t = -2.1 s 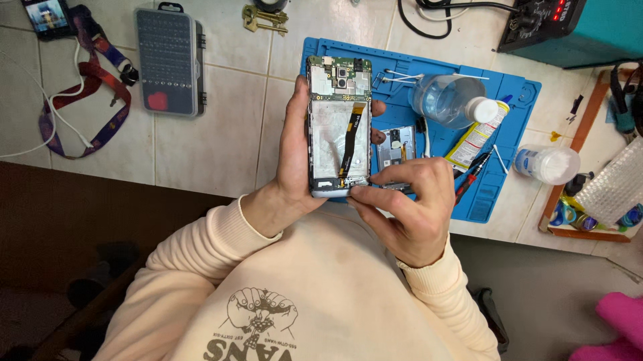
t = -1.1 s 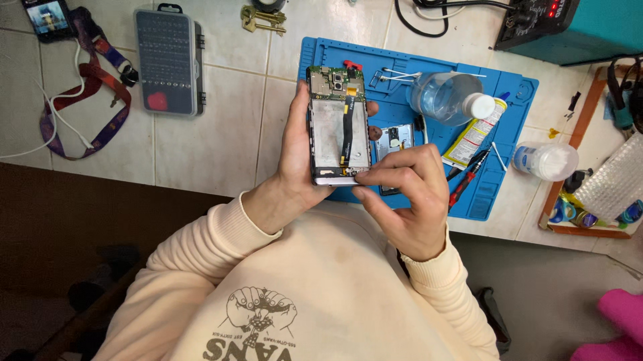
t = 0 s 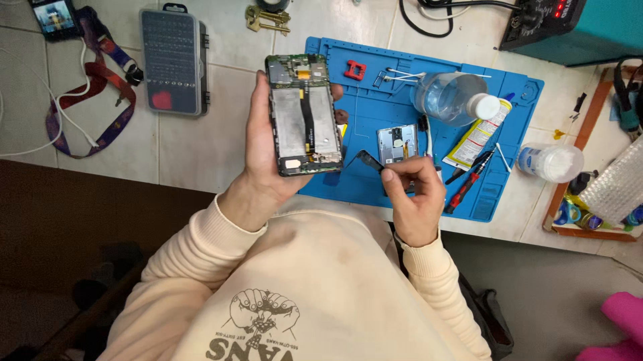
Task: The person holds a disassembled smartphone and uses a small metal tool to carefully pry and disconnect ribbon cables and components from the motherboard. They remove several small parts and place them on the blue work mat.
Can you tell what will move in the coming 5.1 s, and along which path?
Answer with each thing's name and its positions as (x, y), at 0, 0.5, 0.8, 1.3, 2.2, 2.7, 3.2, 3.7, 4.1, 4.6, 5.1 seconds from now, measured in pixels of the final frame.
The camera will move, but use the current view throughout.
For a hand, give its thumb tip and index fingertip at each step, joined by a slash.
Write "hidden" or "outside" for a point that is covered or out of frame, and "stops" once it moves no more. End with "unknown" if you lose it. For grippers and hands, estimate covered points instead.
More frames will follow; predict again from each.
disassembled smartphone: (304, 115) (296, 109) (288, 104) (288, 108) (286, 110) (289, 110) (292, 111) (293, 111) (304, 112) (321, 120) (315, 117)
small metal connector bracket: (329, 158) (319, 163) (309, 163) (308, 165) (307, 166) (310, 166) (312, 169) (312, 168) (320, 170) (331, 177) (327, 174)
left hand: (263, 73)/(322, 70) (256, 68)/(320, 65) (246, 61)/(316, 66) (247, 64)/(315, 72) (245, 69)/(310, 72) (248, 68)/(312, 71) (252, 67)/(321, 69) (252, 68)/(319, 69) (267, 68)/(335, 74) (289, 75)/(352, 81) (283, 71)/(347, 77)
right hand: (387, 170)/(391, 174) (381, 167)/(388, 162) (369, 181)/(373, 176) (328, 156)/(339, 145) (326, 157)/(340, 155) (329, 161)/(339, 155) (333, 159)/(342, 159) (340, 158)/(346, 159) (418, 153)/(424, 155) (372, 165)/(371, 163) (379, 165)/(379, 168)

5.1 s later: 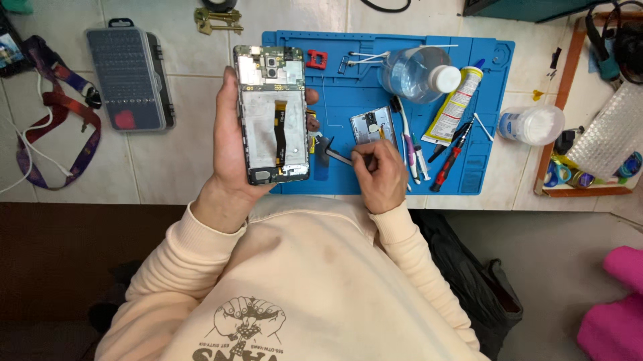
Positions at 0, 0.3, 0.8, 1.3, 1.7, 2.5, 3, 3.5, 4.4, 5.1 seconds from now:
disassembled smartphone: (272, 115) (258, 111) (275, 113) (289, 122) (289, 121) (297, 125) (274, 115) (240, 98) (221, 103) (214, 108)
silver metal shield plate: (305, 139) (305, 139) (305, 139) (305, 139) (305, 139) (305, 139) (305, 139) (305, 139) (335, 126) (316, 109)
small metal connector bracket: (294, 171) (285, 166) (298, 170) (307, 179) (311, 180) (319, 180) (299, 172) (274, 155) (258, 155) (252, 158)
left hand: (229, 73)/(298, 70) (211, 70)/(281, 65) (234, 70)/(303, 67) (253, 77)/(323, 82) (247, 76)/(323, 75) (261, 83)/(327, 83) (229, 72)/(303, 69) (186, 58)/(261, 49) (163, 68)/(237, 54) (158, 75)/(228, 58)
right hand: (357, 154)/(358, 156) (352, 152)/(359, 154) (406, 171)/(402, 178) (393, 175)/(400, 170) (394, 171)/(400, 173) (397, 189)/(410, 175) (401, 179)/(408, 180) (385, 164)/(395, 165) (330, 127)/(341, 125) (302, 152)/(308, 142)

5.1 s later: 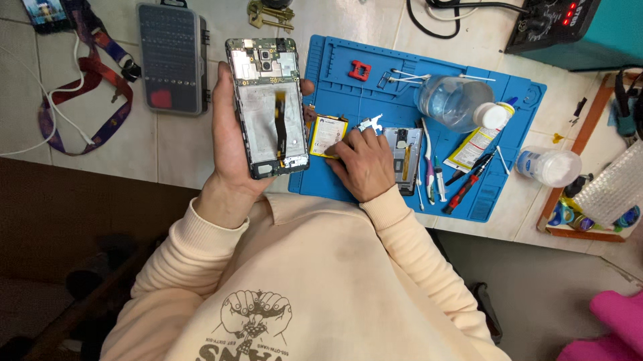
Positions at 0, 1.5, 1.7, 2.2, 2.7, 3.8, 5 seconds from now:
disassembled smartphone: (267, 108) (316, 125) (319, 126) (323, 128) (325, 127) (267, 112) (328, 150)
small metal connector bracket: (295, 162) (333, 185) (334, 189) (348, 202) (392, 188) (329, 178) hidden
left hand: (222, 69)/(289, 62) (273, 81)/(345, 87) (276, 81)/(349, 89) (281, 81)/(356, 91) (281, 79)/(361, 83) (213, 73)/(289, 59) (282, 106)/(362, 107)
right hand: (327, 156)/(335, 148) (324, 200)/(337, 167) (327, 202)/(336, 175) (351, 212)/(357, 185) (393, 196)/(398, 181) (315, 123)/(325, 106) (409, 199)/(424, 176)

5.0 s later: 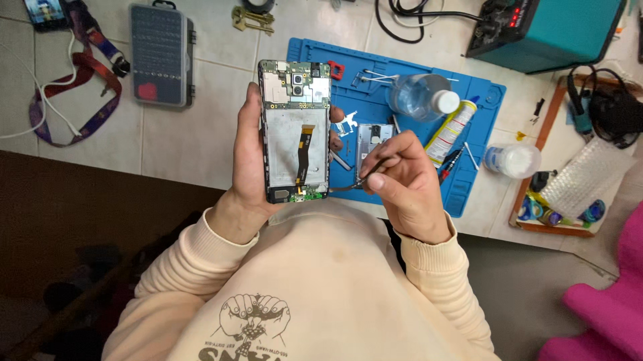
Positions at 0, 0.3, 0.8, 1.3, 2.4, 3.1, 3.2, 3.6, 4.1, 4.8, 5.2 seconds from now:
disassembled smartphone: (296, 131) (303, 150) (323, 168) (336, 165) (333, 162) (334, 161) (332, 161) (332, 160) (330, 159) (328, 168) (331, 167)
black ribbon cable: (363, 178) (381, 178) (360, 191) (361, 182) (352, 185) (353, 181) (351, 181) stops
left hand: (253, 88)/(326, 92) (259, 111)/(330, 111) (284, 129)/(357, 138) (298, 129)/(360, 122) (291, 125)/(359, 126) (293, 122)/(359, 125) (292, 122)/(358, 126) (293, 123)/(360, 121) (293, 122)/(353, 110) (289, 130)/(346, 116) (292, 130)/(347, 117)
right hand: (371, 178)/(386, 159) (390, 172)/(401, 152) (368, 177)/(380, 154) (362, 174)/(385, 154) (357, 171)/(381, 164) (355, 170)/(380, 154) (354, 169)/(377, 156) (352, 163)/(369, 154) (351, 157)/(360, 149) (348, 159)/(358, 138) (347, 162)/(366, 136)

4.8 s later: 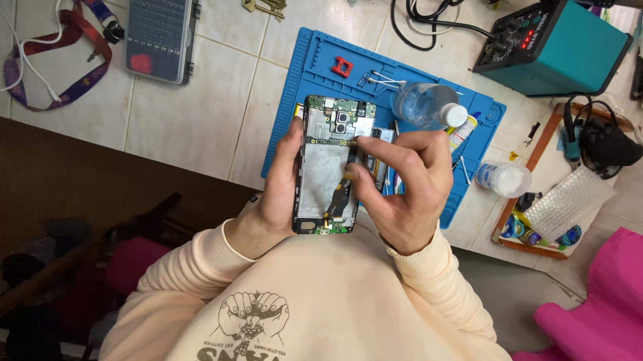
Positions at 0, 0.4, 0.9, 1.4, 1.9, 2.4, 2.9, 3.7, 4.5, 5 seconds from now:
disassembled smartphone: (334, 165) (336, 165) (339, 164) (337, 158) (337, 161) (335, 156) (293, 135) (321, 155) (317, 165) (325, 166)
black ribbon cable: (348, 183) (352, 182) (353, 182) (353, 179) (355, 180) (354, 175) (318, 151) (339, 173) (335, 183) (339, 186)
left hand: (297, 121)/(358, 115) (301, 122)/(358, 116) (303, 122)/(361, 113) (303, 115)/(360, 104) (300, 113)/(367, 122) (298, 109)/(365, 117) (252, 92)/(322, 87) (284, 111)/(348, 115) (290, 124)/(339, 124) (301, 123)/(352, 134)
right hand: (355, 159)/(369, 139) (354, 162)/(378, 138) (358, 160)/(372, 144) (364, 156)/(372, 139) (344, 217)/(352, 186) (347, 211)/(349, 188) (379, 187)/(381, 187) (370, 192)/(374, 183) (332, 203)/(337, 169) (341, 169)/(355, 167)

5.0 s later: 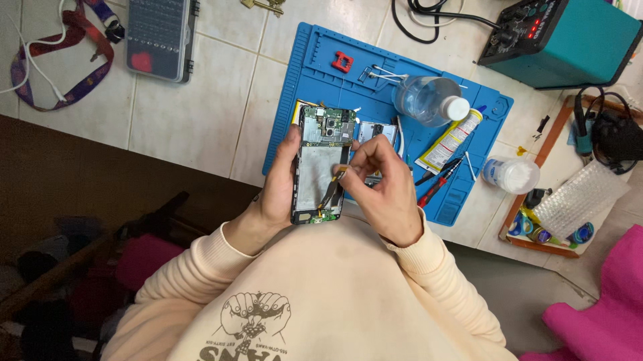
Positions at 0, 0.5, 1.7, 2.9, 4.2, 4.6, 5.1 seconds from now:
disassembled smartphone: (323, 164) (326, 168) (280, 145) (255, 109) (274, 111) (298, 131) (306, 135)
black ribbon cable: (339, 185) (341, 188) (363, 171) (341, 127) hidden hidden hidden
left hand: (298, 121)/(351, 131) (299, 121)/(356, 147) (246, 111)/(295, 99) (220, 64)/(276, 59) (243, 62)/(295, 62) (268, 77)/(332, 102) (279, 83)/(339, 105)
right hand: (340, 167)/(355, 165) (340, 162)/(355, 166) (389, 155)/(398, 151) (344, 130)/(346, 123) (309, 186)/(321, 175) (284, 206)/(300, 185) (296, 194)/(303, 194)

